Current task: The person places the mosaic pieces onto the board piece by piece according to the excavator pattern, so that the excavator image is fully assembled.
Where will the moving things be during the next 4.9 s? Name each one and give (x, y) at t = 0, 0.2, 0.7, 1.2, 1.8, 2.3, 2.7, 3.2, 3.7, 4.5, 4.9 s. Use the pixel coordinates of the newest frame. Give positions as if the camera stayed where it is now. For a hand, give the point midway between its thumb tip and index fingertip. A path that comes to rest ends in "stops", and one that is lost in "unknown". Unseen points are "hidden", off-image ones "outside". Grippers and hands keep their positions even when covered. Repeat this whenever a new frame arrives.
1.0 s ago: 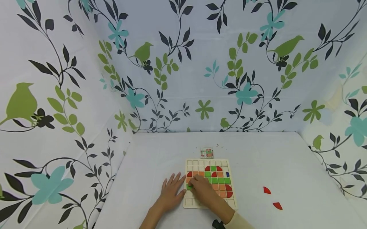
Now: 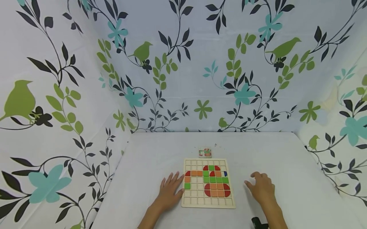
red quarter-circle mosaic tile: (263, 189) (263, 189) (255, 187) (250, 185) (233, 178) (190, 188) (187, 193) stops
red quarter-circle mosaic tile: (274, 205) (274, 205) (274, 205) (274, 205) (274, 205) (274, 205) (274, 205) (274, 205) (274, 205) (274, 204) (261, 198)
right hand: (243, 180) (257, 188) (249, 185) (246, 184) (228, 178) (187, 189) (182, 194) (184, 193) (186, 194) (267, 203) (253, 197)

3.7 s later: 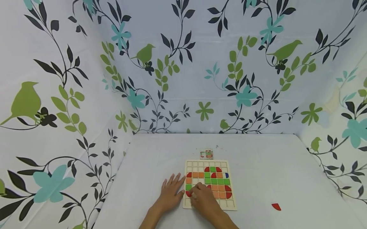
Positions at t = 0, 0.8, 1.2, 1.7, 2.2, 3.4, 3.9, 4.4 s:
red quarter-circle mosaic tile: (276, 207) (276, 206) (263, 200) (249, 198) (249, 197) (243, 192) (226, 182) hidden
right hand: (188, 195) (269, 205) (254, 199) (242, 198) (243, 197) (238, 192) (220, 183) unknown

